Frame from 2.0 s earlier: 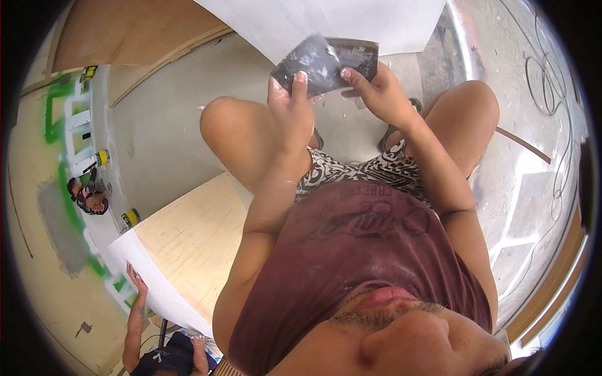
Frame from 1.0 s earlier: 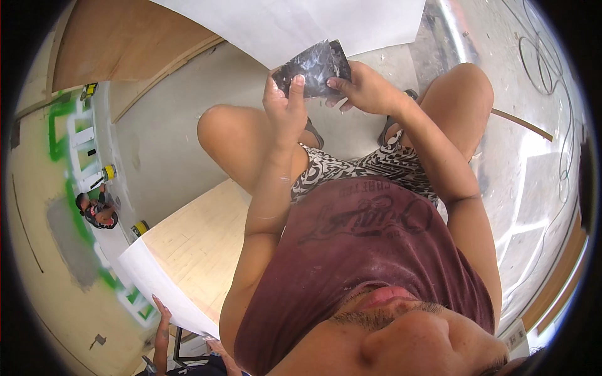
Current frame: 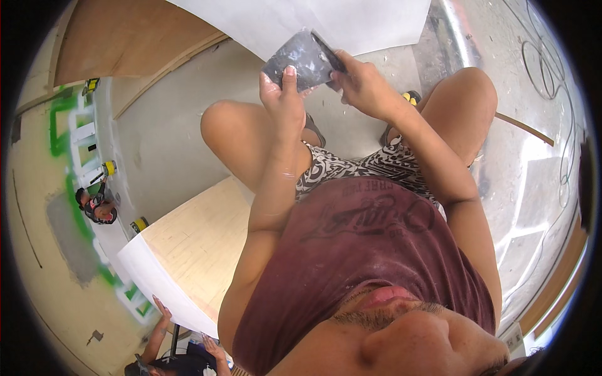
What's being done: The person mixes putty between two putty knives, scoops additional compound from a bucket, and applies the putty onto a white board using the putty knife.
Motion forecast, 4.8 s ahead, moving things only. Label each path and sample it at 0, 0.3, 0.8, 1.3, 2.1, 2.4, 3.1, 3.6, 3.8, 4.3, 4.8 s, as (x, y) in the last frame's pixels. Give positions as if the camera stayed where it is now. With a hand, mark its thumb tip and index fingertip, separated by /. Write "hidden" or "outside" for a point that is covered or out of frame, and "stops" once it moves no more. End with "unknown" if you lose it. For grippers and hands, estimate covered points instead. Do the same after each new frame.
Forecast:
metal putty knife: (297, 60) (277, 52) (318, 78) (312, 89) (304, 75) (310, 73) (316, 76) (323, 71) (330, 67) (403, 45) (512, 111)
metal putty knife: (328, 52) (339, 64) (351, 35) (369, 56) (482, 95) (503, 107) (476, 108) (459, 109) (473, 106) (508, 115) (555, 132)
left hand: (291, 66)/(283, 58) (267, 61)/(259, 53) (297, 76)/(301, 67) (314, 83)/(344, 95) (280, 78)/(287, 74) (287, 73)/(295, 72) (291, 74)/(296, 72) (297, 70)/(303, 70) (306, 65)/(312, 65) (388, 49)/(384, 34) (504, 102)/(501, 91)
right hand: (334, 75)/(331, 55) (348, 69)/(349, 52) (368, 36)/(367, 40) (374, 41)/(378, 53) (521, 46)/(516, 34) (510, 110)/(508, 109) (452, 112)/(452, 113) (462, 115)/(460, 113) (479, 117)/(478, 110) (510, 128)/(513, 120) (553, 148)/(557, 140)

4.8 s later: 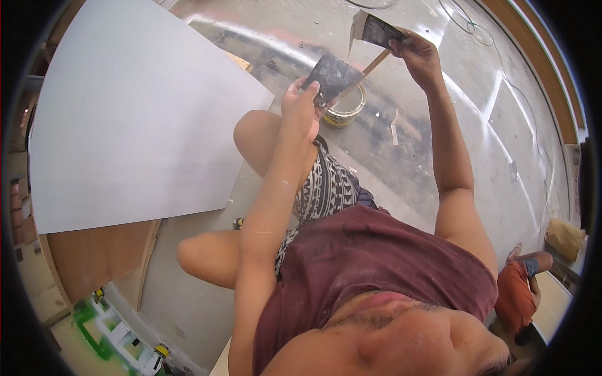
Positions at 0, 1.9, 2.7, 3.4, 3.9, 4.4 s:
metal putty knife: (332, 78) (328, 66) (262, 56) (158, 140) (173, 162) (164, 167)
metal putty knife: (379, 32) (363, 59) (371, 33) (178, 109) (176, 126) (160, 12)
left hand: (318, 84)/(313, 78) (320, 73)/(311, 64) (255, 69)/(244, 61) (158, 150)/(148, 142) (169, 163)/(163, 151) (156, 183)/(153, 173)
right hand: (392, 43)/(389, 33) (374, 72)/(369, 63) (378, 32)/(377, 28) (174, 110)/(175, 100) (171, 123)/(172, 106) (148, 0)/outside

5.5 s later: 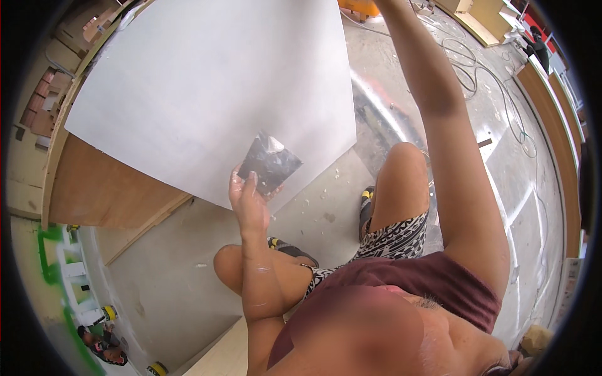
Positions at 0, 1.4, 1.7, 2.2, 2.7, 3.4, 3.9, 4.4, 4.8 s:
right hand: outside outside outside outside outside outside (356, 72)/(335, 60) outside outside

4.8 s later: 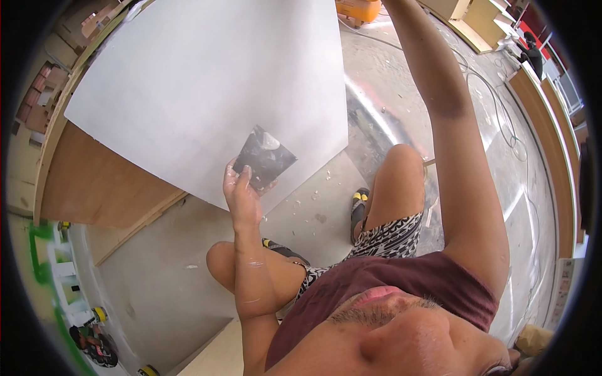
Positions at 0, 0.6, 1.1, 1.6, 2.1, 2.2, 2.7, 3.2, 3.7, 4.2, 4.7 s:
metal putty knife: (263, 158) (263, 160) (265, 153) (268, 153) (266, 155) (265, 156) (260, 162) (261, 150) (284, 177) (267, 175) (283, 160)
metal putty knife: hidden hidden (323, 98) hidden hidden hidden (318, 51) (322, 117) (309, 157) (327, 133) (333, 141)
left hand: (246, 165)/(245, 156) (244, 169)/(240, 159) (250, 161)/(249, 151) (252, 160)/(251, 149) (247, 164)/(246, 152) (247, 164)/(246, 153) (242, 171)/(241, 161) (248, 159)/(245, 149) (274, 170)/(276, 158) (258, 185)/(250, 173) (270, 172)/(261, 158)
right hand: outside outside (337, 101)/(321, 91) outside outside outside (325, 45)/(303, 33) (333, 126)/(319, 115) (331, 166)/(306, 161) (331, 143)/(325, 122) (337, 137)/(330, 126)

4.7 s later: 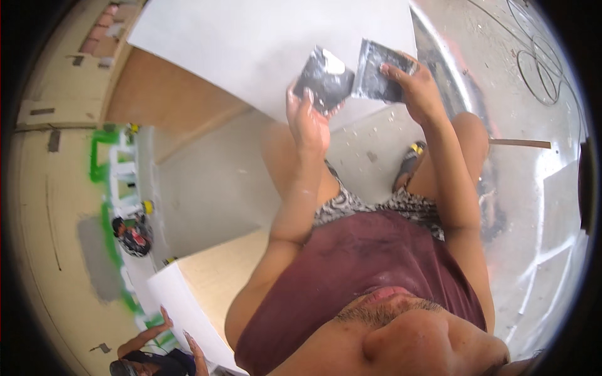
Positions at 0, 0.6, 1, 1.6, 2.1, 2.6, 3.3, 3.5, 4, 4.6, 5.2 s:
metal putty knife: (325, 80) (331, 78) (326, 101) (320, 106) (316, 107) (322, 105) (319, 105) (319, 105) (315, 111) (321, 106) (316, 108)
metal putty knife: (382, 71) (367, 70) (366, 55) (365, 39) (364, 28) outside hidden hidden hidden (366, 64) hidden
left hand: (307, 88)/(304, 75) (321, 92)/(320, 76) (312, 107)/(313, 91) (303, 112)/(305, 98) (298, 114)/(301, 99) (302, 110)/(304, 94) (301, 113)/(302, 98) (301, 112)/(304, 97) (296, 117)/(300, 103) (300, 112)/(303, 98) (298, 113)/(301, 99)
right hand: (384, 67)/(383, 56) (361, 69)/(363, 58) unknown

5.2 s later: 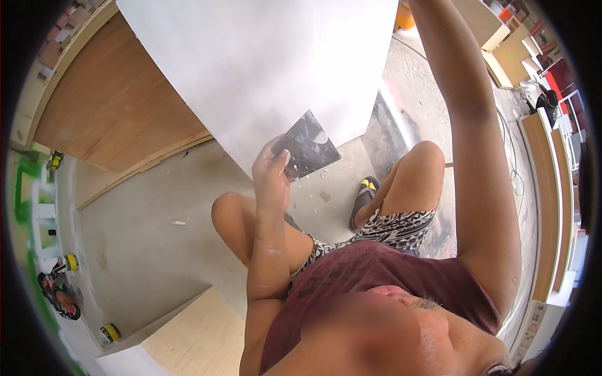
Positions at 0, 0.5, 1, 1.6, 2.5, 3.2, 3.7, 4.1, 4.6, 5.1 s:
metal putty knife: (306, 146) (305, 148) (300, 152) (303, 148) (303, 149) (286, 141) (283, 139) (270, 137) (272, 144) (263, 140)
metal putty knife: hidden hidden (320, 69) hidden hidden (314, 126) (324, 136) (369, 86) (340, 83) (300, 113)
left hand: (287, 151)/(287, 136) (284, 154)/(284, 139) (277, 159)/(277, 143) (282, 153)/(283, 138) (282, 156)/(282, 140) (272, 150)/(268, 136) (271, 146)/(260, 133) (262, 147)/(254, 132) (255, 154)/(251, 147) (255, 149)/(248, 136)
right hand: outside outside (325, 79)/(310, 68) (341, 6)/outside outside (323, 134)/(311, 120) (320, 143)/(310, 120) (366, 95)/(369, 81) (340, 101)/(340, 86) (307, 117)/(300, 102)

